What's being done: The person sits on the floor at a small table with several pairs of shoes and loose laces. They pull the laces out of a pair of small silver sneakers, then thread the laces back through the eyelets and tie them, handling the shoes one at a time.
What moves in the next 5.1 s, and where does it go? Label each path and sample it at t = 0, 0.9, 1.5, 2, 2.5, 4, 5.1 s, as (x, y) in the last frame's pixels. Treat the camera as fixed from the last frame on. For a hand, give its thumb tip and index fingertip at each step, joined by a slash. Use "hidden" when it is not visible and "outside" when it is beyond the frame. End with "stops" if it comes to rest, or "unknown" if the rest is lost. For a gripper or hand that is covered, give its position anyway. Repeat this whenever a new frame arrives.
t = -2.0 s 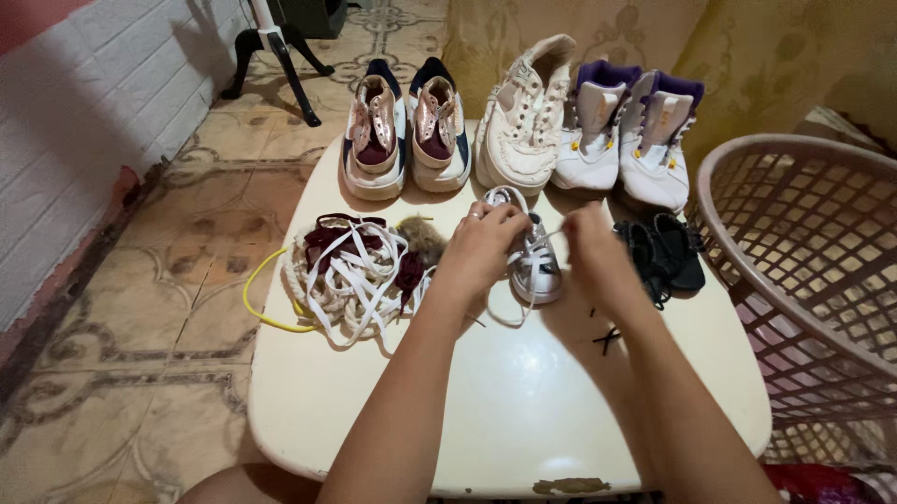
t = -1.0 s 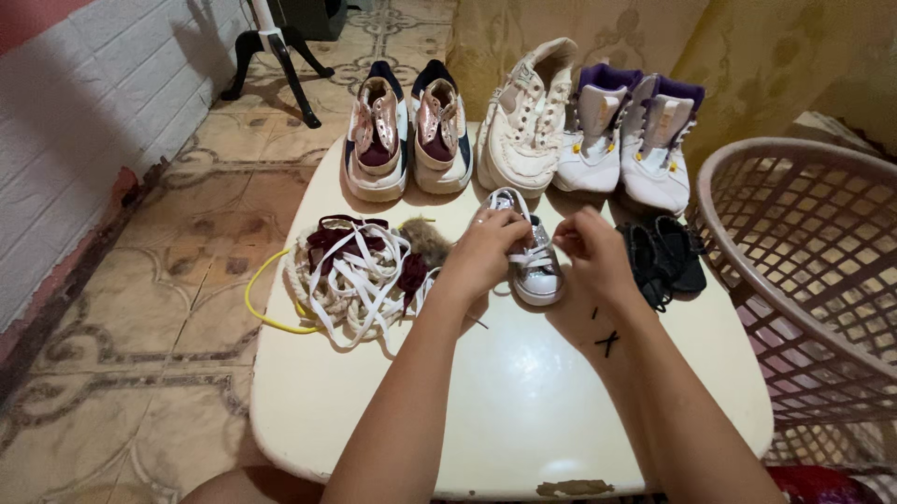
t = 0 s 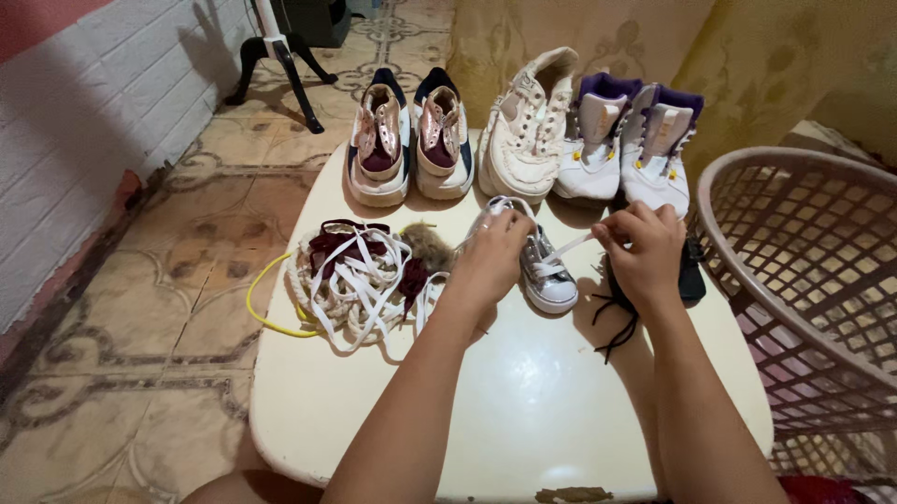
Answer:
small silver sneaker: (545, 276) (552, 283) (552, 286) (552, 277) (548, 293) (531, 295) (535, 276)
white shoelace: (563, 251) (558, 251) (557, 263) (551, 260) (574, 254) (606, 261) (550, 261)
left hand: (515, 246)/(532, 229) (541, 248)/(530, 222) (545, 245)/(530, 218) (528, 251)/(534, 239) (545, 255)/(535, 259) (537, 261)/(533, 249) (532, 260)/(532, 239)
right hand: (594, 231)/(604, 233) (562, 242)/(573, 240) (560, 255)/(574, 251) (571, 248)/(575, 250) (623, 216)/(616, 215) (694, 202)/(698, 205) (548, 247)/(547, 242)

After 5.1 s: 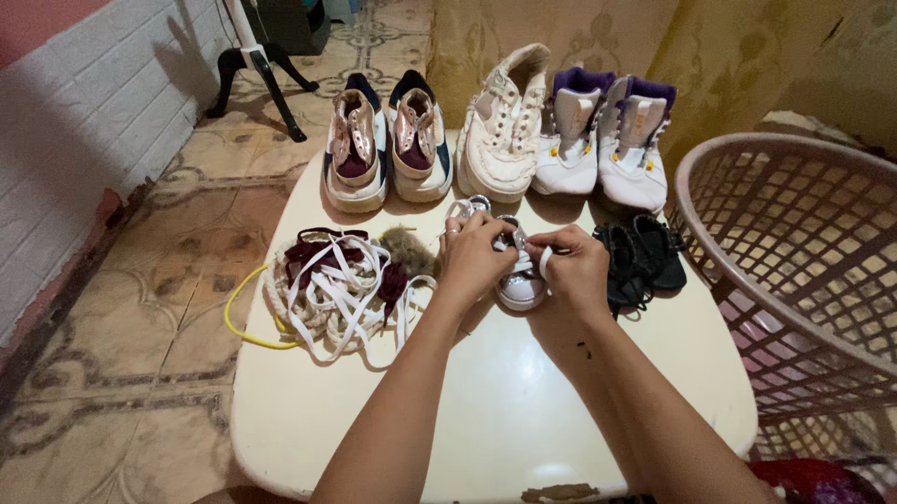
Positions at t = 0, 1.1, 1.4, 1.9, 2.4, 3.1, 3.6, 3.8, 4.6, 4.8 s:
white shoelace: (533, 256) (541, 242) (534, 248) (501, 232) (471, 194) (512, 254) (509, 262) (510, 263) (502, 256) (501, 249)
left hand: (514, 257)/(514, 235) (496, 223)/(489, 219) (499, 221)/(481, 198) (453, 185)/(455, 193) (395, 123)/(389, 127) (506, 255)/(507, 231) (502, 246)/(500, 235) (499, 249)/(501, 231) (486, 247)/(491, 236) (476, 244)/(478, 243)
right hand: (529, 243)/(528, 237) (581, 229)/(572, 218) (551, 236)/(543, 223) (519, 278)/(516, 235) (513, 280)/(512, 236) (511, 280)/(511, 236) (524, 257)/(515, 233) (522, 255)/(518, 234) (515, 255)/(513, 244) (517, 254)/(515, 243)

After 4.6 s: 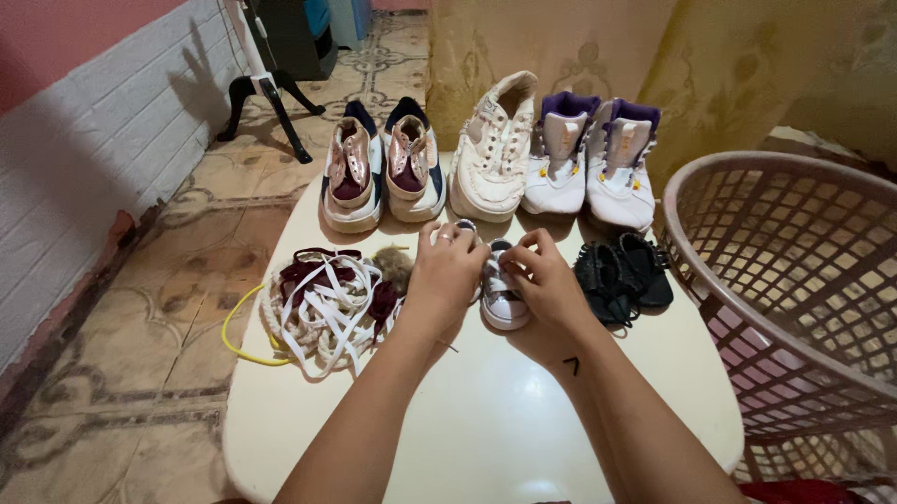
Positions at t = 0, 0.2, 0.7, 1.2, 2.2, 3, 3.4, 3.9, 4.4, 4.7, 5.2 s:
white shoelace: (492, 274) (490, 268) (475, 258) (459, 247) (499, 268) (495, 281) (500, 275) (503, 276) (509, 275) (543, 256) (510, 272)
left hand: (476, 265)/(481, 254) (466, 263)/(468, 261) (430, 235)/(433, 229) (419, 213)/(424, 201) (484, 268)/(497, 278) (486, 270)/(483, 269) (488, 275)/(486, 274) (496, 268)/(490, 270) (497, 267)/(502, 249) (495, 261)/(501, 252) (498, 270)/(495, 250)
right hand: (506, 273)/(504, 262) (508, 272)/(506, 261) (511, 271)/(506, 261) (508, 265)/(509, 256) (511, 252)/(514, 250) (503, 279)/(510, 277) (512, 273)/(510, 267) (513, 272)/(512, 259) (538, 261)/(534, 247) (641, 226)/(639, 228) (518, 263)/(522, 248)

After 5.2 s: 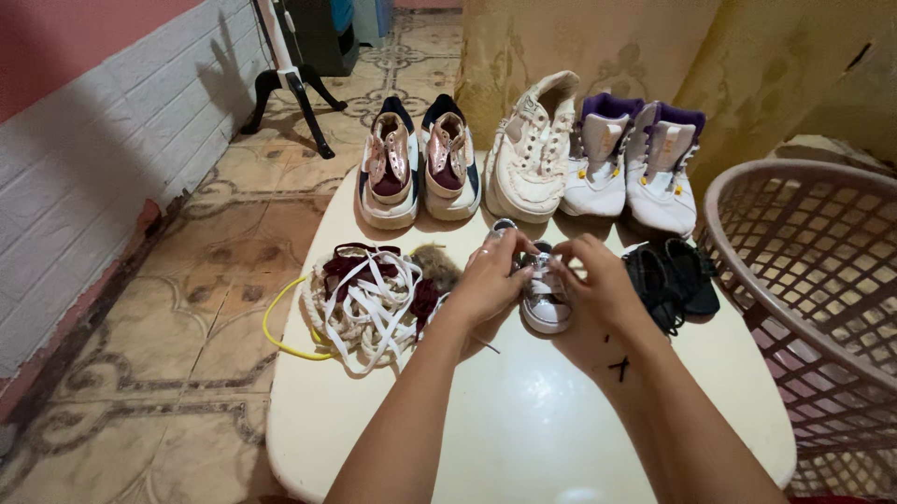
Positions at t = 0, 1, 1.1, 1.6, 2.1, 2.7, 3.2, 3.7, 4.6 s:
white shoelace: (544, 276) (547, 276) (547, 276) (554, 270) (577, 258) (573, 269) (561, 277) stops
left hand: (531, 273)/(528, 253) (538, 270)/(532, 257) (537, 271)/(533, 258) (537, 281)/(537, 259) (535, 270)/(532, 257) (538, 259)/(530, 256) (547, 273)/(541, 270) (551, 278)/(546, 269) (547, 267)/(541, 263)
right hand: (552, 266)/(556, 252) (566, 266)/(571, 264) (566, 271)/(572, 269) (572, 265)/(575, 265) (626, 237)/(616, 228) (603, 246)/(599, 248) (567, 276)/(562, 263) (568, 278)/(568, 262) (568, 267)/(568, 254)

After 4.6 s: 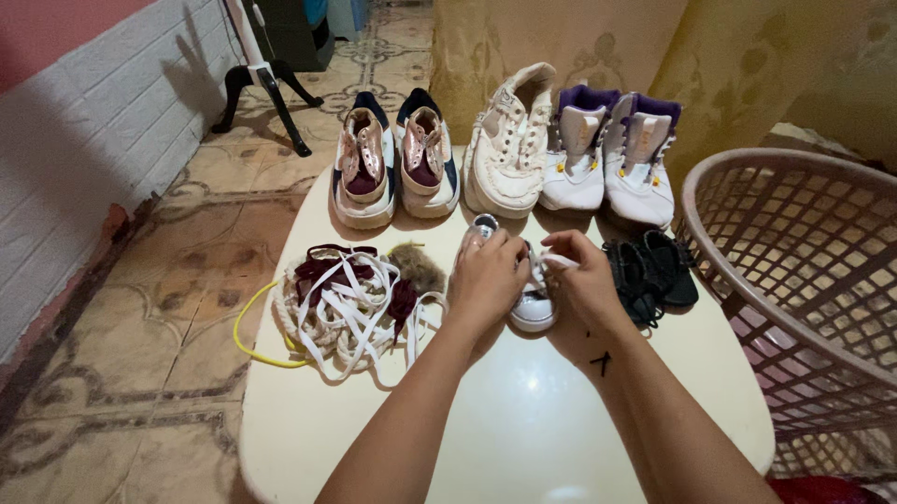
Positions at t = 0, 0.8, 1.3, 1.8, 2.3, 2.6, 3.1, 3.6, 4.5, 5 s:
white shoelace: (542, 266) (521, 271) (498, 223) (518, 278) (519, 280) (519, 280) (529, 284) (533, 285) (514, 272) (518, 275)
left hand: (526, 262)/(520, 257) (506, 241)/(502, 234) (458, 161)/(451, 158) (504, 267)/(505, 253) (499, 284)/(502, 257) (508, 283)/(510, 257) (521, 260)/(520, 256) (532, 276)/(529, 265) (508, 244)/(505, 244) (506, 273)/(505, 239)
right hand: (547, 260)/(547, 247) (525, 285)/(526, 252) (521, 295)/(517, 254) (531, 271)/(525, 250) (535, 266)/(533, 260) (538, 251)/(544, 266) (546, 266)/(537, 272) (545, 264)/(539, 272) (519, 284)/(529, 260) (533, 269)/(521, 250)

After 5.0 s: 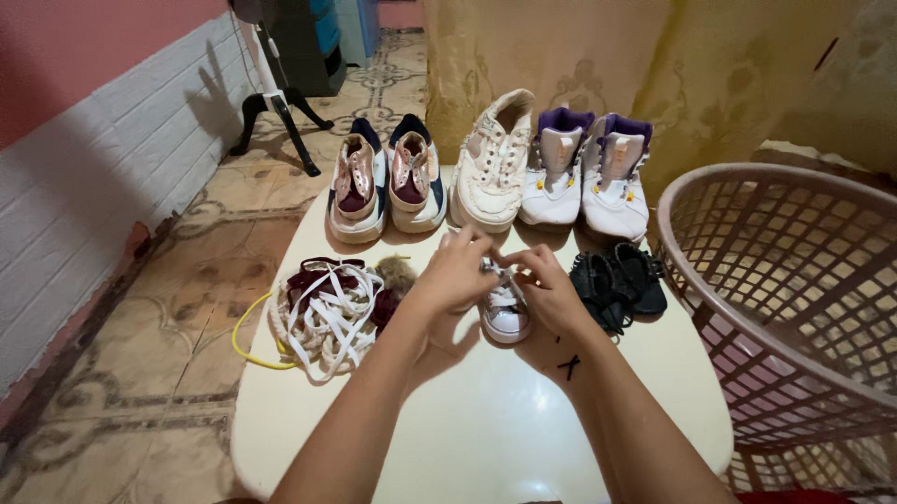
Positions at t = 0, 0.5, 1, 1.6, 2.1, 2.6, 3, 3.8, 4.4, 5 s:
small silver sneaker: (503, 304) (506, 301) (509, 301) (511, 303) (511, 296) (517, 298) (517, 299) (530, 292) stops
white shoelace: (502, 287) (504, 289) (508, 290) (510, 291) (508, 280) (514, 278) (513, 275) (539, 244) (523, 243) (537, 244)
left hand: (491, 285)/(490, 252) (514, 340)/(492, 267) (518, 341)/(496, 267) (519, 340)/(499, 262) (514, 328)/(502, 257) (526, 339)/(505, 258) (527, 336)/(505, 256) (529, 307)/(521, 270) (522, 266)/(527, 267) (537, 246)/(541, 225)
right hand: (516, 281)/(504, 263) (516, 274)/(513, 272) (522, 275)/(517, 274) (532, 283)/(522, 270) (515, 286)/(516, 275) (522, 273)/(526, 278) (515, 291)/(520, 286) (538, 213)/(540, 215) (533, 192)/(530, 194) (554, 217)/(543, 226)

